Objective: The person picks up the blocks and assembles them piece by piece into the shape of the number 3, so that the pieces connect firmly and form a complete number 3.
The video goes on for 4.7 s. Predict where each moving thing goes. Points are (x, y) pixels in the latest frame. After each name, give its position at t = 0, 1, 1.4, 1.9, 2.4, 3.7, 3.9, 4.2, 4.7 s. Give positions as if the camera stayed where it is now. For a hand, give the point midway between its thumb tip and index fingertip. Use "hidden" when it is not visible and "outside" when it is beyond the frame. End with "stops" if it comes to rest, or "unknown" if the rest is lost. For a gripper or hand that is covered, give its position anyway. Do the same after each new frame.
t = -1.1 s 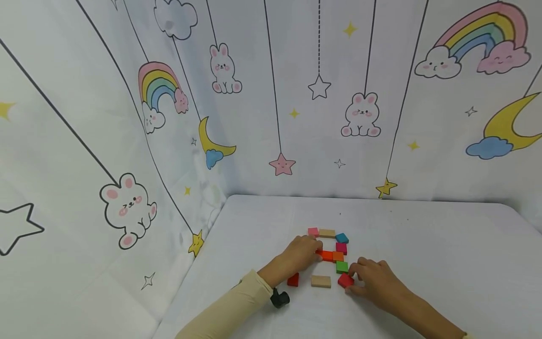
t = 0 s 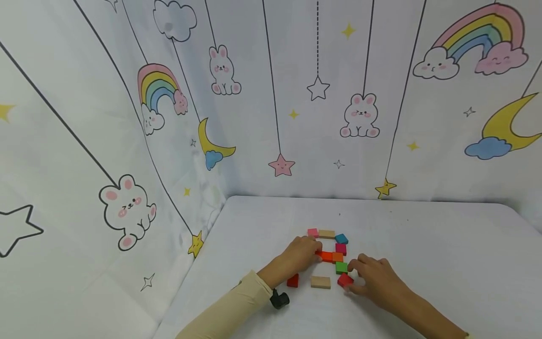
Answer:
right hand: (350, 287) (328, 289) (329, 290) (333, 291) stops

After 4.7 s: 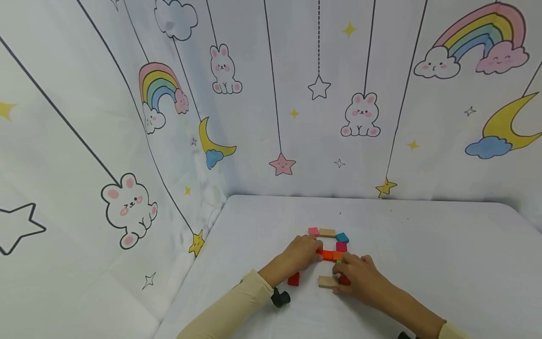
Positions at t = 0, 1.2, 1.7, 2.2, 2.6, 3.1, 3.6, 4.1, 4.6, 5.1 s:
red square block: (294, 279) (294, 279) (294, 279) (294, 279) (294, 278) (299, 279) (307, 278) stops
right hand: (337, 287) (316, 275) (305, 281) (300, 286) (300, 286) (306, 287) (313, 286) stops

